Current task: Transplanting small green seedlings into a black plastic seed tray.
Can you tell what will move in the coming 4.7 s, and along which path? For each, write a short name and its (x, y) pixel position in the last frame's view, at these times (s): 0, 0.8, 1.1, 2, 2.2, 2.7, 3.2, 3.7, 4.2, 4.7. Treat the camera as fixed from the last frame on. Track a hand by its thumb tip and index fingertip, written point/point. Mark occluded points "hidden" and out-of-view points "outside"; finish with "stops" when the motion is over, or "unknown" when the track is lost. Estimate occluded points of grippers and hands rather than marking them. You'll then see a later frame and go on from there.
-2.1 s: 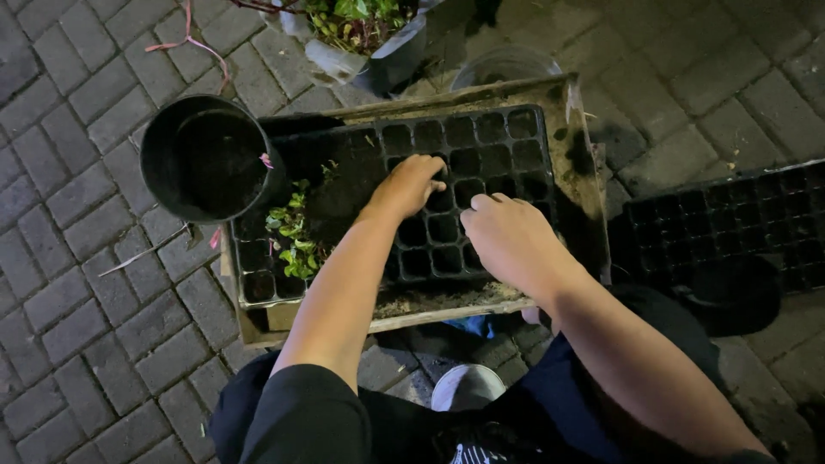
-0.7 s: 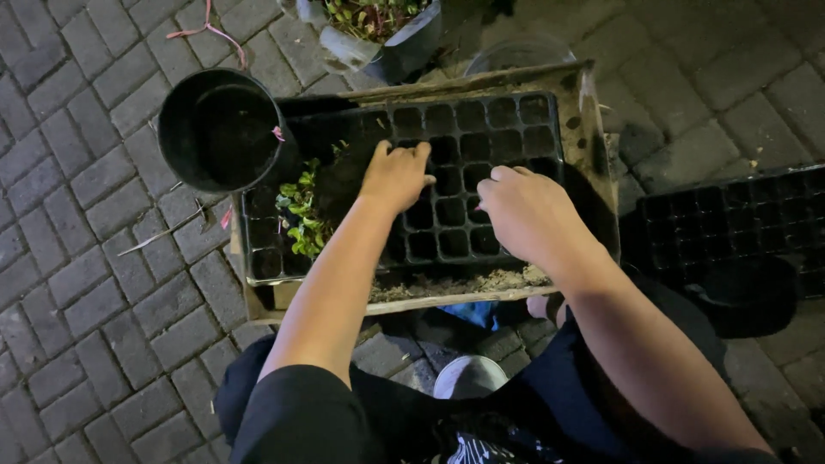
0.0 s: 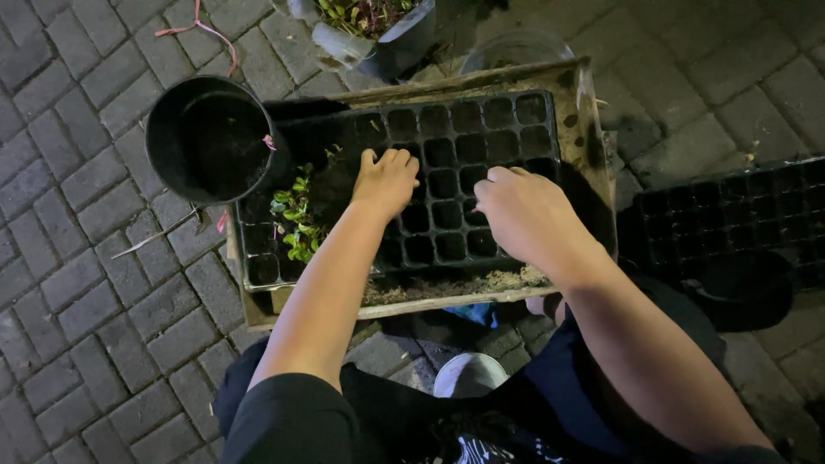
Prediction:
left hand: (415, 181)/(412, 164) (402, 175)/(411, 169) (404, 178)/(408, 165) (379, 166)/(389, 155) (338, 182)/(343, 167) (361, 206)/(361, 194) (387, 204)/(383, 198) (392, 207)/(394, 199) (411, 227)/(411, 216) (412, 232)/(412, 217)
right hand: (502, 201)/(490, 210) (496, 198)/(494, 207) (489, 198)/(483, 205) (483, 203)/(485, 212) (489, 199)/(489, 212) (497, 176)/(500, 177) (476, 175)/(480, 176) (534, 193)/(542, 198) (510, 195)/(511, 198) (510, 203)/(516, 211)

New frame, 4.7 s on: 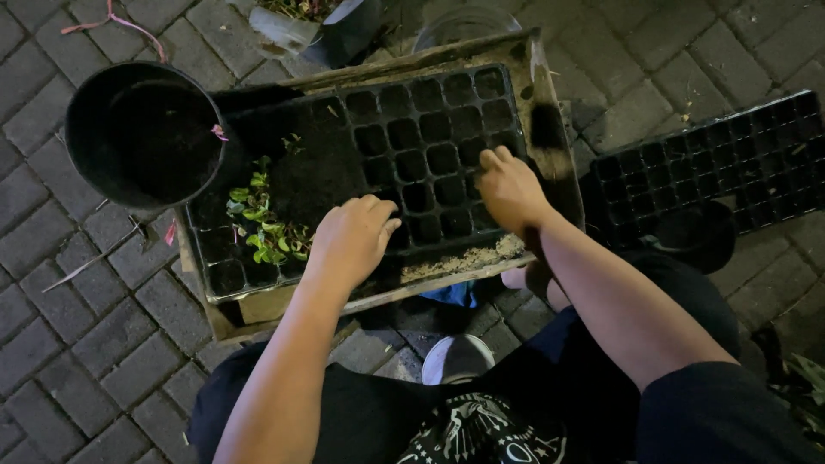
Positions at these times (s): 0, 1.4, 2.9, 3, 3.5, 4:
thin red seedling stem: hidden hidden (482, 185) (482, 183) (484, 167) hidden
left hand: (393, 225)/(391, 210) (488, 202)/(486, 201) (459, 188)/(466, 178) (421, 163)/(421, 153) (337, 177)/(348, 153) (361, 206)/(357, 205)
right hand: (484, 186)/(491, 193) (497, 175)/(504, 174) (487, 175)/(509, 185) (486, 178)/(511, 185) (491, 160)/(497, 159) (456, 165)/(459, 163)

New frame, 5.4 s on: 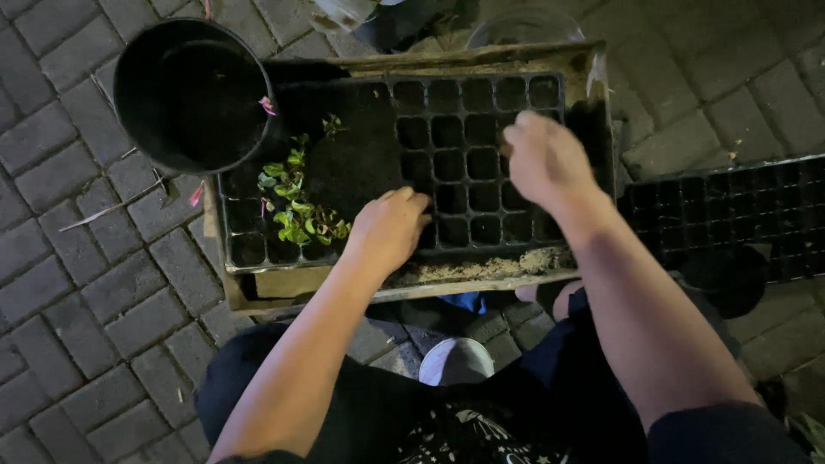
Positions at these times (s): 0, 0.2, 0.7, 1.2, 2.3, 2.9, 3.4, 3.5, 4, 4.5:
left hand: (424, 219)/(422, 210) (475, 199)/(475, 186) (492, 190)/(477, 183) (488, 186)/(476, 187) (370, 162)/(380, 139) (393, 202)/(389, 194) (404, 200)/(398, 195) stops
right hand: (512, 164)/(512, 163) (533, 173)/(532, 169) (523, 171)/(523, 162) (512, 159)/(520, 155) (526, 151)/(531, 145) (470, 162)/(477, 170) (459, 165)/(466, 178) (465, 160)/(470, 169) (462, 162)/(463, 168) (460, 166)/(463, 169)

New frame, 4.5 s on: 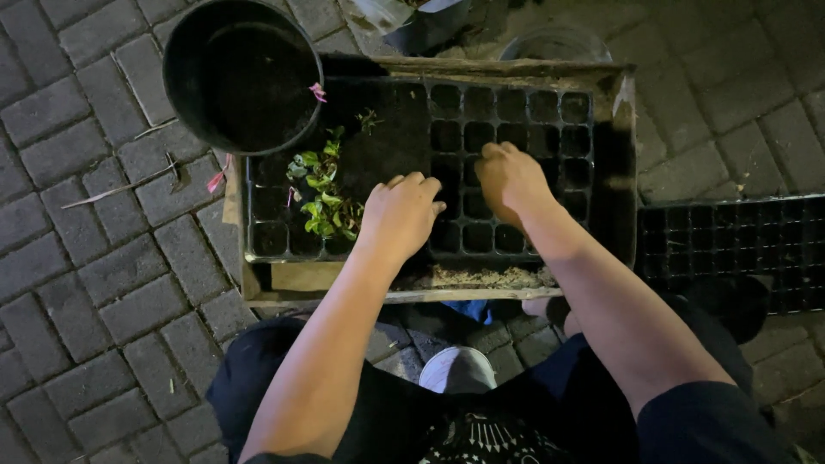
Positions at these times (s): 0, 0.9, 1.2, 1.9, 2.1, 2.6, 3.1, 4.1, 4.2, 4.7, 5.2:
left hand: (436, 206)/(434, 196) (480, 196)/(476, 184) (492, 196)/(473, 185) (489, 190)/(480, 189) (483, 193)/(471, 195) (414, 177)/(405, 143) (426, 191)/(405, 157) (427, 192)/(421, 187) (433, 197)/(421, 194) (489, 201)/(472, 189) (477, 201)/(471, 190)
right hand: (487, 175)/(489, 178) (547, 191)/(548, 186) (557, 192)/(556, 189) (540, 175)/(545, 182) (542, 176)/(548, 178) (551, 170)/(550, 169) (499, 187)/(495, 173) (492, 186)/(489, 189) (501, 171)/(499, 168) (544, 189)/(548, 198) (547, 189)/(555, 197)

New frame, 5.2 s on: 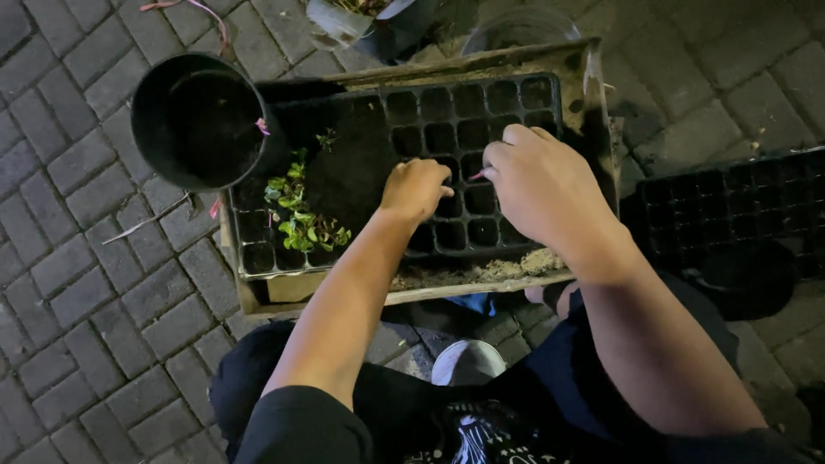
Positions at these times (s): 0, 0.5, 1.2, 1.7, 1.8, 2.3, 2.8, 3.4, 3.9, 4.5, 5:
thin red seedling stem: (476, 177) hidden hidden hidden hidden (475, 172) (486, 156) (361, 194) (288, 179) (306, 182) (321, 177)
left hand: (449, 193)/(445, 182) (350, 174)/(340, 163) (365, 182)/(358, 183) (417, 181)/(420, 188) (419, 183)/(422, 184) (406, 184)/(407, 182) (363, 201)/(362, 163) (379, 198)/(380, 200) (301, 193)/(298, 183) (314, 195)/(311, 183) (326, 192)/(323, 182)
right hand: (488, 175)/(499, 182) (489, 177)/(491, 191) (454, 208)/(454, 208) (464, 179)/(471, 183) (466, 182)/(474, 189) (487, 170)/(496, 181) (501, 160)/(506, 160) (386, 206)/(383, 197) (351, 193)/(343, 159) (358, 167)/(362, 147) (458, 133)/(459, 122)

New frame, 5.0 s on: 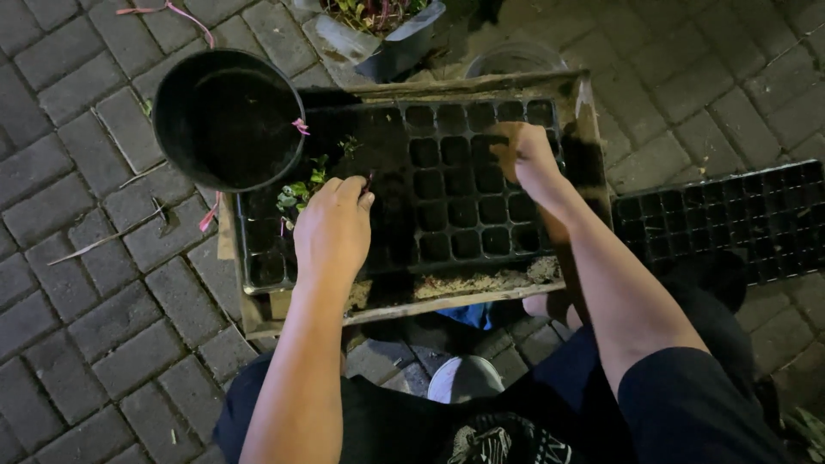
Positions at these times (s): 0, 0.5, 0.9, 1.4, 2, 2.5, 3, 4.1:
thin red seedling stem: (369, 182) (368, 180) (349, 175) (352, 171) (358, 182) stops
left hand: (368, 197)/(360, 189) (369, 196)/(361, 186) (351, 189)/(343, 180) (354, 185)/(344, 170) (389, 206)/(394, 178) (390, 200)/(391, 188) (443, 163)/(429, 148) (375, 214)/(380, 187)
right hand: (481, 148)/(480, 138) (483, 139)/(493, 139) (384, 168)/(387, 159) (387, 192)/(373, 172) (454, 156)/(453, 139) (513, 136)/(509, 123) (534, 170)/(530, 161) (400, 218)/(395, 182)

